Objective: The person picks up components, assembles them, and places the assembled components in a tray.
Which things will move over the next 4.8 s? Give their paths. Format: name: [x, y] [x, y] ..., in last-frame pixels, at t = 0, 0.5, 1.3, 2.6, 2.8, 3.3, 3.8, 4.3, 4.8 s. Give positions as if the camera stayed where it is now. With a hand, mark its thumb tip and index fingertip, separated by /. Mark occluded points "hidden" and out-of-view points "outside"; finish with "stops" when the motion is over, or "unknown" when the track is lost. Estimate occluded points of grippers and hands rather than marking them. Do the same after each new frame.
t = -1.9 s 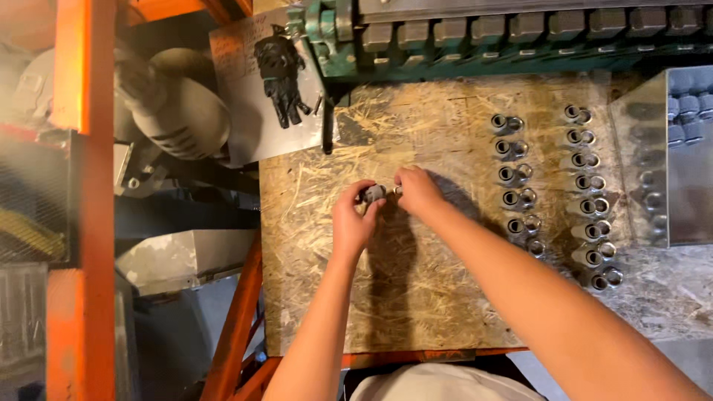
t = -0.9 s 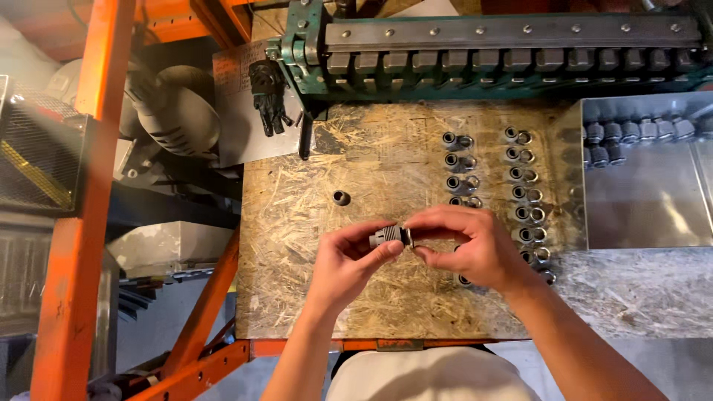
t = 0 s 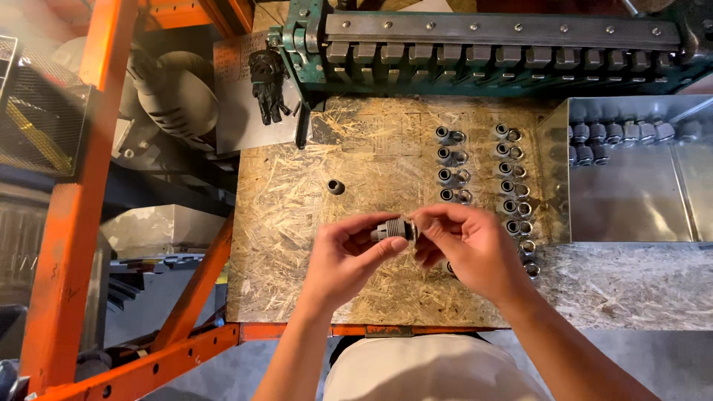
gray threaded connector body: [391, 231] [386, 226] [387, 230] [397, 244] [412, 241] [471, 247] [533, 256] [542, 256] [547, 262]
metal locknut ring: [413, 231] [408, 226] [404, 230] [410, 249] [425, 245] [480, 248] [542, 257] [551, 257] [557, 263]
gray cap nut: [335, 187] [335, 187] [335, 187] [339, 189] [375, 218] [455, 245] [517, 255] [525, 254] [531, 260]
left hand: [401, 247]/[394, 220] [396, 243]/[389, 216] [397, 244]/[390, 214] [340, 194]/[344, 184] [376, 217]/[379, 199] [464, 246]/[459, 230] [539, 273]/[534, 239] [536, 279]/[546, 231] [543, 272]/[537, 237]
right hand: [420, 221]/[414, 219] [436, 214]/[409, 212] [407, 240]/[404, 210] [394, 253]/[405, 232] [411, 255]/[423, 231] [474, 258]/[475, 230] [538, 230]/[536, 294] [544, 257]/[529, 242] [541, 273]/[538, 247]

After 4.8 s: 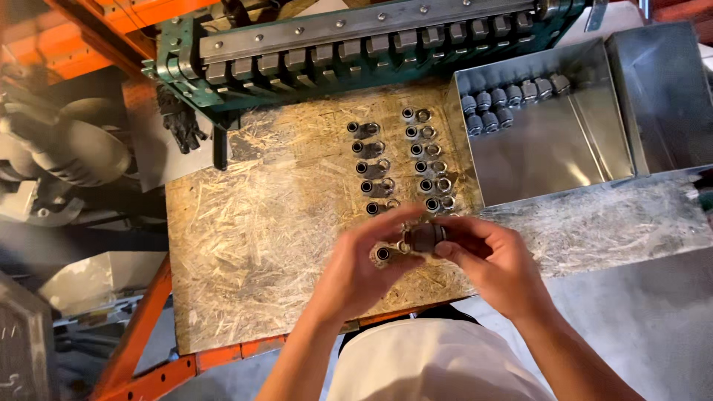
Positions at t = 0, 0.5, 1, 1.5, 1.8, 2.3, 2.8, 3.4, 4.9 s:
gray threaded connector body: [432, 236] [440, 250] [461, 266] [507, 236] [537, 171] [514, 120] [522, 114] stops
metal locknut ring: [441, 235] [450, 250] hidden hidden hidden hidden hidden hidden hidden
gray cap nut: [421, 237] [430, 250] [453, 265] [500, 236] [532, 170] [510, 119] [521, 111] stops
gray capped cable gland: [443, 244] [443, 244] [443, 244] [443, 244] [443, 244] [443, 244] [443, 244] [431, 265] [445, 236]
left hand: [418, 248]/[416, 216] [433, 266]/[430, 240] [437, 264]/[452, 251] [502, 247]/[502, 226] [522, 219]/[502, 202] [497, 275]/[493, 276] [440, 257]/[427, 257] [446, 268]/[431, 263] [452, 249]/[451, 211]
right hand: [434, 247]/[433, 223] [445, 261]/[445, 236] [467, 273]/[455, 253] [509, 245]/[490, 229] [520, 178]/[518, 168] [501, 118]/[504, 130] [539, 150]/[539, 148] [450, 255]/[456, 240] [467, 229]/[451, 230]

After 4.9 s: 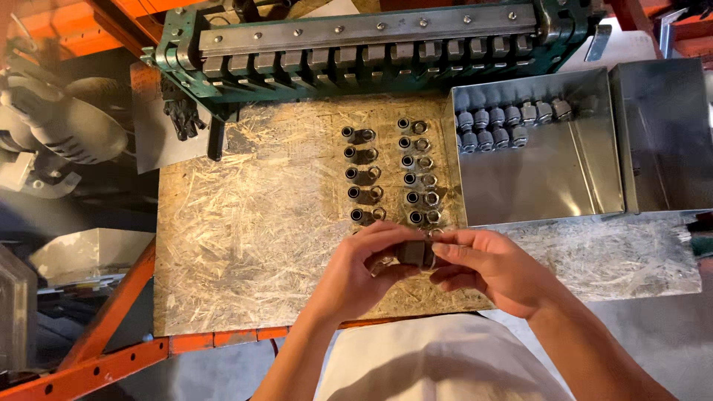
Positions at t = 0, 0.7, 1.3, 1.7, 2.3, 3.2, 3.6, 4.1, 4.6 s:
gray capped cable gland: [413, 253] [416, 259] [424, 259] [423, 249] [419, 237] [451, 261] [476, 256] [532, 254] [546, 159]
metal locknut ring: [431, 254] [436, 260] [442, 257] [443, 248] [439, 237] [464, 262] [483, 258] [531, 256] hidden
left hand: [418, 267]/[422, 229] [424, 260]/[425, 246] [427, 276]/[432, 244] [429, 268]/[429, 235] [423, 259]/[420, 223] [436, 269]/[466, 252] [484, 274]/[474, 246] [512, 260]/[531, 242] [504, 243]/[480, 203]
right hand: [440, 247]/[427, 246] [443, 290]/[433, 248] [440, 283]/[433, 245] [457, 247]/[434, 244] [464, 246]/[449, 213] [465, 246]/[448, 272] [489, 265]/[473, 250] [530, 246]/[501, 240] [522, 166]/[526, 154]

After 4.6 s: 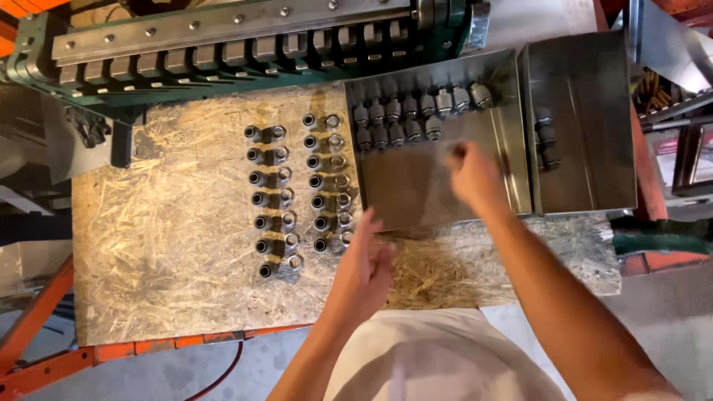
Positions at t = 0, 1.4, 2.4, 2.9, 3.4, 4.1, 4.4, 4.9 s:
gray capped cable gland: [455, 156] [444, 126] stops
gray capped cable gland: [320, 245] [329, 276] [264, 280] [259, 297] [253, 279] [251, 281] [268, 287] [340, 300]
metal locknut ring: [346, 237] hidden [272, 284] [260, 303] [288, 269] [279, 275] [301, 277] hidden
left hand: [388, 256]/[368, 213] [336, 278]/[330, 280] [271, 260]/[287, 268] [268, 268]/[286, 287] [272, 302]/[277, 259] [263, 299]/[273, 257] [283, 300]/[291, 263] [346, 315]/[357, 285]
right hand: [437, 162]/[445, 147] [355, 246]/[361, 224] [277, 301]/[257, 283] [272, 323]/[247, 305] [283, 258]/[295, 263] [278, 288]/[293, 226] [293, 318]/[295, 248] [359, 313]/[356, 265]

